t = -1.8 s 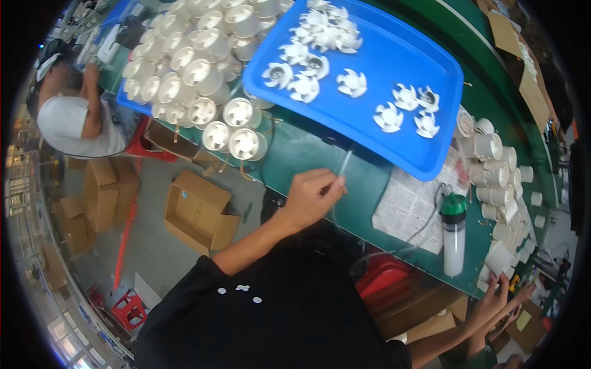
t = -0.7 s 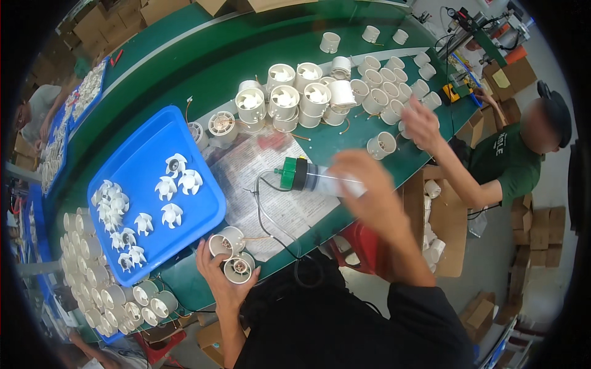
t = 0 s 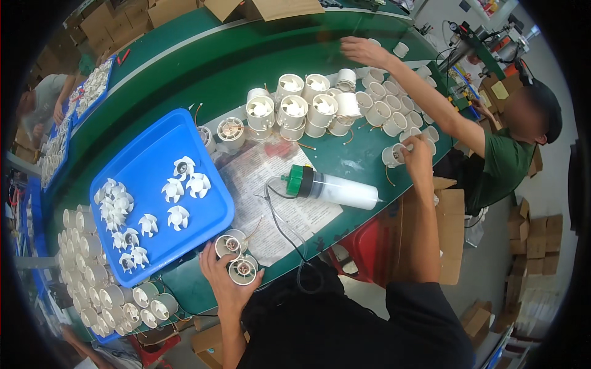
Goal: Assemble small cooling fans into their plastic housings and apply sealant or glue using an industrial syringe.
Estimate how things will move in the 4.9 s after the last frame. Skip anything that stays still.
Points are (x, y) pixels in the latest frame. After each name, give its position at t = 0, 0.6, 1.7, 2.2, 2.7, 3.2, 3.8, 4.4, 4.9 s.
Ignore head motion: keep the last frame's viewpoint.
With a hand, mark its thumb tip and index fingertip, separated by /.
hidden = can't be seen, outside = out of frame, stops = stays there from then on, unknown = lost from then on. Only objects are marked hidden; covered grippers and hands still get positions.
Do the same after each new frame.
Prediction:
glue syringe with green cap: (332, 188) (332, 188) (332, 188) (324, 172) (319, 201) (283, 223) (277, 229) (296, 201) (276, 215)
white round fan housing: (243, 270) (246, 269) (250, 269) (260, 260) (259, 259) stops
white round fan housing: (230, 245) (232, 245) (235, 243) (241, 234) (242, 229) stops
white round fan housing: (392, 157) (397, 154) (250, 230) stops
white round fan housing: (403, 152) (408, 145) (265, 258) stops
left hand: (260, 270)/(231, 254) (263, 270)/(233, 253) (274, 277)/(213, 244) (276, 270)/(244, 255) (272, 266)/(240, 252) (277, 265)/(242, 249) (277, 263)/(241, 248) (276, 265)/(247, 247) (277, 265)/(252, 245)
right hand: (402, 149)/(404, 145) (405, 145)/(408, 141) (282, 257)/(263, 249) (323, 185)/(322, 150) (372, 209)/(316, 128) (328, 231)/(264, 163) (322, 246)/(261, 175) (375, 222)/(303, 154) (342, 247)/(276, 178)

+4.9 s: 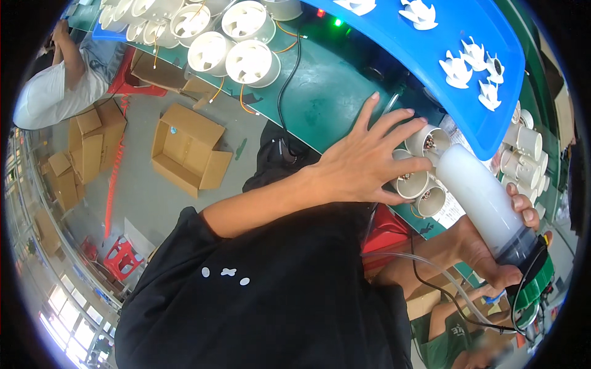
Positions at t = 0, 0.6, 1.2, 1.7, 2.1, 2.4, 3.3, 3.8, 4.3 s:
glue syringe with green cap: (489, 210) (494, 207) (496, 217) (499, 227) (501, 223) (501, 224) (492, 260) (481, 245) (484, 247)
right hand: (502, 309)/(526, 216) (511, 301)/(533, 216) (512, 307)/(533, 228) (518, 290)/(528, 228) (520, 284)/(528, 223) (522, 280)/(529, 221) (498, 332)/(531, 271) (497, 308)/(523, 241) (499, 318)/(536, 247)

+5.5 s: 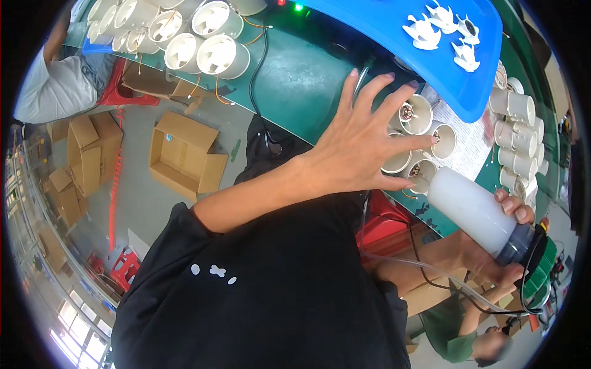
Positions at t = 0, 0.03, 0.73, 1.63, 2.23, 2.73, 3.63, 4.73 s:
glue syringe with green cap: (487, 221) (486, 221) (483, 225) (484, 204) stops
white round fan housing: (395, 154) (395, 154) (383, 153) (350, 104) (353, 91) (371, 111) (374, 123) outside
white fan impeller: outside outside outside outside (425, 62) (374, 110) (376, 123) hidden
left hand: (403, 183)/(429, 146) (402, 183)/(429, 146) (372, 168)/(387, 129) (358, 127)/(346, 78) (358, 115)/(349, 55) (368, 135)/(376, 79) (372, 149)/(373, 102) unknown
right hand: (509, 291)/(525, 216) (509, 293)/(528, 214) (482, 204)/(498, 201) outside (429, 95)/(430, 94) (407, 115)/(413, 112) (462, 143)/(446, 176) (441, 161)/(426, 182)

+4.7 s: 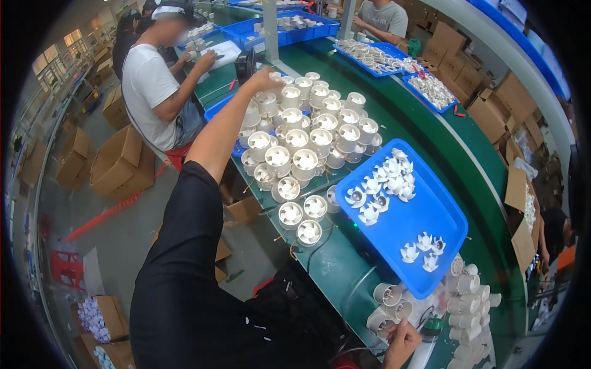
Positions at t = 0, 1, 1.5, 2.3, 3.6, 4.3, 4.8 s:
white round fan housing: (387, 294) (380, 296) (373, 287) (372, 297) (245, 167) (239, 111) hidden
white fan impeller: (410, 252) (410, 252) (405, 252) (375, 297) (239, 165) (239, 109) hidden
left hand: (285, 84)/(272, 70) (372, 306)/(386, 281) (370, 301)/(378, 273) (366, 306)/(383, 282) (259, 181)/(236, 148) (231, 92)/(222, 90) (353, 297)/(362, 283)
right hand: (402, 319)/(390, 332) (425, 273)/(424, 272) (412, 255)/(414, 256) (386, 298)/(386, 301) (409, 306)/(399, 325) (393, 323)/(384, 334) (414, 335)/(399, 342)

